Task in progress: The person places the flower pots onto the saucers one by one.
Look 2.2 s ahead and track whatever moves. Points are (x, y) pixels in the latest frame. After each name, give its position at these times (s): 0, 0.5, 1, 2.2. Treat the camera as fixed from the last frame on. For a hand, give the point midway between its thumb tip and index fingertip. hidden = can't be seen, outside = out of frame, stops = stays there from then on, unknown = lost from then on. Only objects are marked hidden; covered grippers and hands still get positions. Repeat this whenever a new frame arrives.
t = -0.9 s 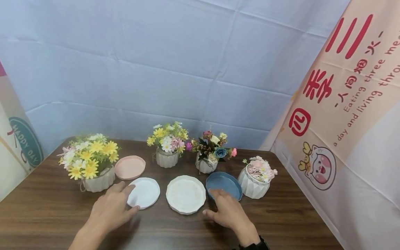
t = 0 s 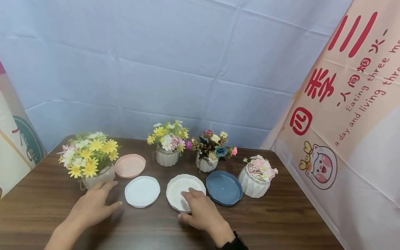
left hand: (125, 192) (116, 189) (104, 187) (95, 173)
right hand: (185, 204) (174, 204) (166, 201) (164, 200)

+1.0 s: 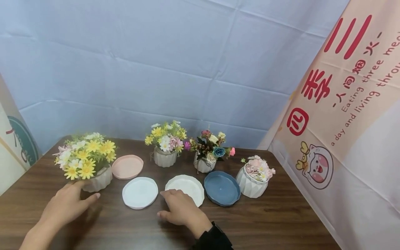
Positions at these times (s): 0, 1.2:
left hand: (101, 188) (91, 175)

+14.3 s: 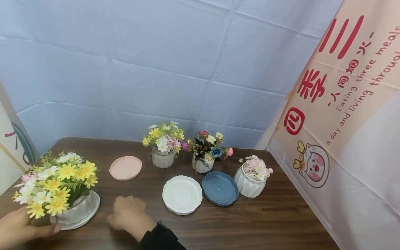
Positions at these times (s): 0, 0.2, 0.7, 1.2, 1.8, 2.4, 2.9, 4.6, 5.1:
right hand: (120, 215) (121, 214) (127, 208) (134, 205) (143, 199) (153, 191) (157, 184) (179, 160) (174, 162)

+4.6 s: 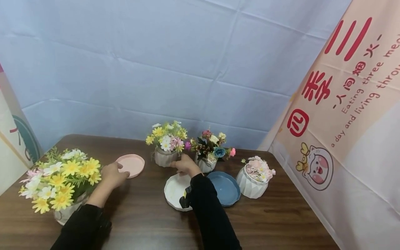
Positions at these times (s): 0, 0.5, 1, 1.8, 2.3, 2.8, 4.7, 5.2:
right hand: (182, 159) (176, 161) (173, 156) (171, 155) (170, 159) (170, 159) (172, 150) (172, 153)

